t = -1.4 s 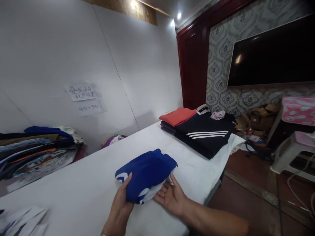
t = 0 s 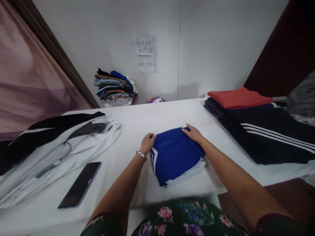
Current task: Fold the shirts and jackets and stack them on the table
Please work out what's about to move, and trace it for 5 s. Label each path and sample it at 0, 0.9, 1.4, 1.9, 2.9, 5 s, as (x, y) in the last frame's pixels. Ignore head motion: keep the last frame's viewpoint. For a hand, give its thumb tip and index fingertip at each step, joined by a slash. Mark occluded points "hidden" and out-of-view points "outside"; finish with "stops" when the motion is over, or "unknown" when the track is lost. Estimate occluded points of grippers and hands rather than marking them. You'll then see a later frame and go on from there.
left hand: (155, 135)/(154, 135) (172, 149)/(166, 140) (170, 149)/(166, 140) (170, 149)/(165, 140) (167, 146)/(164, 138) unknown
right hand: (183, 130)/(186, 126) (176, 140)/(176, 134) (178, 140)/(175, 137) (175, 139)/(173, 137) (185, 145)/(184, 137) (195, 136)/(201, 132)

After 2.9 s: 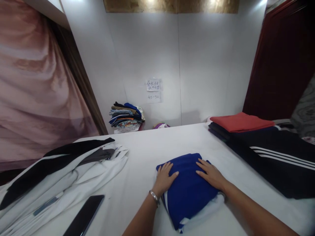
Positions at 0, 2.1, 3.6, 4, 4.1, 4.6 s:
blue jacket with white stripes: (190, 187) (190, 183) (301, 140) (296, 145) (299, 146) (299, 146)
right hand: (197, 172)/(195, 163) (206, 162)/(212, 156) unknown

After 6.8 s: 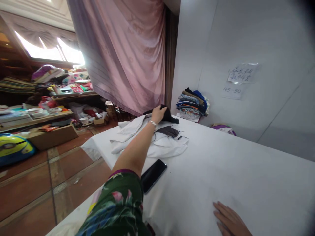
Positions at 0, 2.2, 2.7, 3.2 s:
white hoodie with black sleeves: (145, 126) (223, 191) (220, 197) (217, 201)
right hand: (219, 228)/(215, 213) (294, 215)/(295, 214) (289, 220)/(289, 234) (239, 182)/(235, 168)

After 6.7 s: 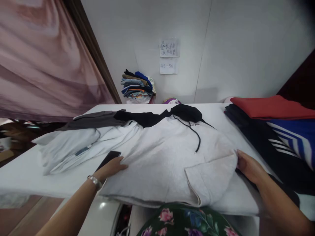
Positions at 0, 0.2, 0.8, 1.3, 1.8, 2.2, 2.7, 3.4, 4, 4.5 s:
white hoodie with black sleeves: (170, 156) (170, 157) (174, 156) (175, 153) (179, 153) (175, 146) (170, 151) (168, 153) (168, 155) (173, 156)
left hand: (127, 166)/(127, 162) (133, 153)/(130, 150) (150, 128)/(144, 125) (151, 119)/(148, 118) (160, 120)/(158, 119) (150, 105)/(148, 105) (144, 131)/(143, 128) (133, 151)/(127, 150) (130, 153)/(128, 151) (128, 150)/(125, 152)

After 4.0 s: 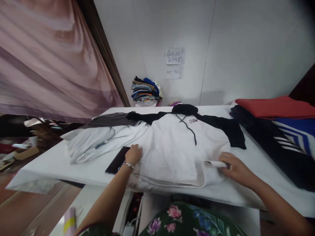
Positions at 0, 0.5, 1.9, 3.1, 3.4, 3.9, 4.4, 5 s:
white hoodie with black sleeves: (175, 149) (180, 151) (178, 150) (177, 155) (177, 155) (179, 154) (180, 152) (181, 153)
left hand: (141, 147)/(139, 147) (139, 145)/(136, 147) (136, 151)/(134, 154) (137, 150)/(132, 152) (135, 150)/(131, 152) (137, 151)/(133, 154) (137, 151)/(134, 154) (138, 151)/(135, 152)
right hand: (221, 168)/(218, 168) (243, 189)/(234, 181) (236, 109)/(238, 107) (226, 123)/(228, 121) (226, 123)/(228, 124) (203, 115)/(204, 115) (206, 113)/(211, 111) (213, 146)/(212, 142)

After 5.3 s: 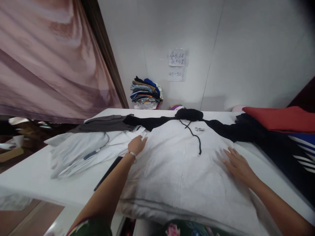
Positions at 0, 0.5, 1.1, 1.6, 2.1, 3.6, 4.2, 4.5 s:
white hoodie with black sleeves: (183, 165) (183, 163) (182, 163) (182, 163) (181, 164) (188, 167) (185, 168) (176, 164)
left hand: (146, 138)/(142, 139) (150, 129)/(148, 130) (164, 146)/(163, 139) (173, 156)/(172, 146) (176, 160)/(174, 149) (204, 130)/(204, 131) (185, 90)/(186, 90) (170, 100)/(170, 99)
right hand: (223, 160)/(222, 150) (212, 159)/(213, 152) (213, 161)/(214, 153) (222, 158)/(220, 151) (238, 133)/(235, 126) (235, 163)/(234, 152) (217, 178)/(216, 158) (182, 179)/(178, 169)

